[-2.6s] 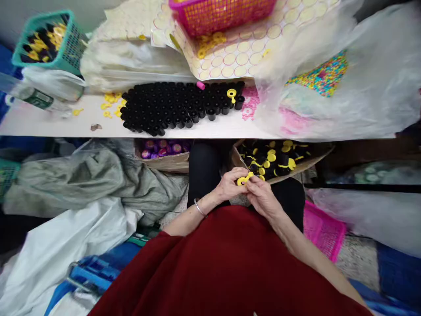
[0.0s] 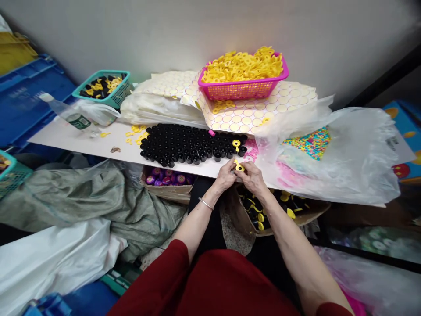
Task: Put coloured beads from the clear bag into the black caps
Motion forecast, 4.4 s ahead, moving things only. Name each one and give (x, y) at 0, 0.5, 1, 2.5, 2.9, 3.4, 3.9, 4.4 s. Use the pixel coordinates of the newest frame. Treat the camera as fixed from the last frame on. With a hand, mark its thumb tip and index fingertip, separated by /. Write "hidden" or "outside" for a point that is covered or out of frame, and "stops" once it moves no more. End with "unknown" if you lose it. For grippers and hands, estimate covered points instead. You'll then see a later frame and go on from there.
black cap with yellow ring lid: (239, 168) (239, 169) (238, 169) (256, 229) (251, 223) (250, 222) hidden hidden
left hand: (239, 173)/(238, 159) (239, 163)/(238, 171) (240, 162)/(240, 168) (262, 242)/(261, 229) (259, 235)/(255, 222) (258, 231)/(255, 224) (236, 173)/(234, 168) (232, 155)/(228, 151)
right hand: (236, 170)/(236, 168) (236, 170)/(236, 164) (239, 161)/(240, 166) (256, 227)/(247, 216) (249, 223)/(243, 210) (249, 223)/(243, 210) (259, 195)/(264, 191) (256, 182)/(255, 183)

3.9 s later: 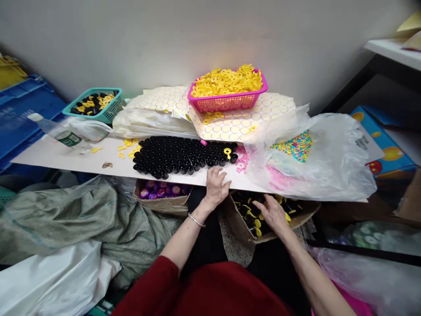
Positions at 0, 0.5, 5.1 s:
left hand: (229, 180)/(228, 175) (224, 162)/(221, 159) unknown
right hand: (254, 200)/(259, 195) (249, 187)/(249, 188) unknown

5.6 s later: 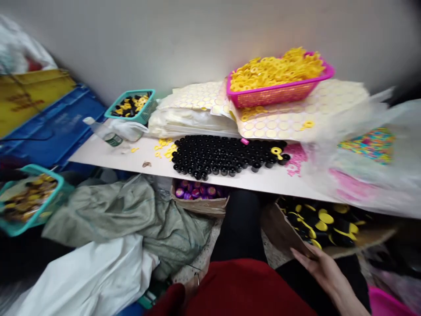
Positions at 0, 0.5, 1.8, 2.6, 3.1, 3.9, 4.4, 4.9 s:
small pink scoop cup: (245, 141) (245, 141) (245, 141) (351, 162) (370, 182) (368, 196) (410, 183) (394, 163)
yellow plastic ring with stem: (276, 152) (276, 152) (276, 152) (276, 152) (280, 147) (286, 143) (286, 161) (286, 178)

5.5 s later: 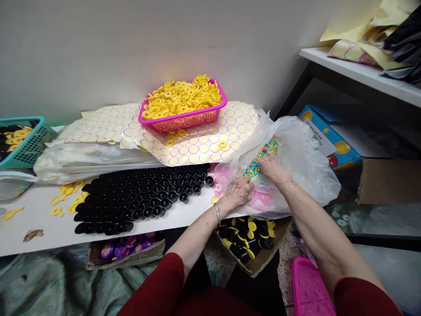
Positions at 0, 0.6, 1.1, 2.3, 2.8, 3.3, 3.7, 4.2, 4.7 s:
small pink scoop cup: (259, 161) (258, 169) (215, 181) (251, 169) (241, 183) (203, 190) (223, 181) (246, 171) (249, 171)
left hand: (246, 190)/(249, 191) (234, 215)/(232, 199) (235, 219)/(234, 196) (234, 217)/(227, 206) (215, 213)/(212, 212) (196, 211)/(200, 216) (193, 213)/(197, 217) (190, 210)/(194, 210) (198, 183)/(199, 187)
right hand: (261, 165)/(259, 167) (252, 172)/(258, 167) (214, 181)/(211, 178) (251, 170)/(251, 169) (237, 186)/(244, 177) (203, 191)/(201, 190) (202, 192)/(200, 193) (241, 170)/(243, 169) unknown

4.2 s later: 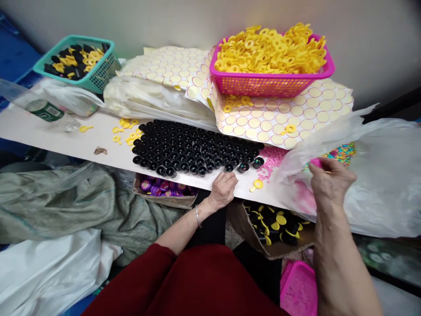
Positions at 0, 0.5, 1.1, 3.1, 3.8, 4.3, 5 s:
small pink scoop cup: (315, 163) (321, 164) (330, 166) hidden (302, 177) (241, 173) (249, 173)
left hand: (235, 180)/(238, 181) (247, 157)/(247, 162) (245, 162)/(247, 164) (227, 173)/(227, 172) (237, 173)/(232, 164) (235, 177)/(233, 169) (236, 177)/(233, 171)

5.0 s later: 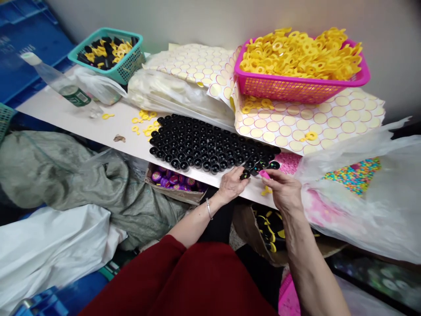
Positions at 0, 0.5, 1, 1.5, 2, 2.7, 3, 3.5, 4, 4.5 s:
small pink scoop cup: (264, 175) hidden hidden hidden (351, 178) (257, 162) (278, 165) (327, 171) (337, 174) (347, 177)
right hand: (263, 177)/(265, 172) (336, 183)/(340, 184) (334, 178)/(336, 180) (337, 175)/(334, 172) (346, 175)/(351, 177) (258, 163)/(256, 164) (260, 164)/(257, 166) (322, 171)/(322, 164) (325, 171)/(326, 170) (343, 179)/(351, 178)

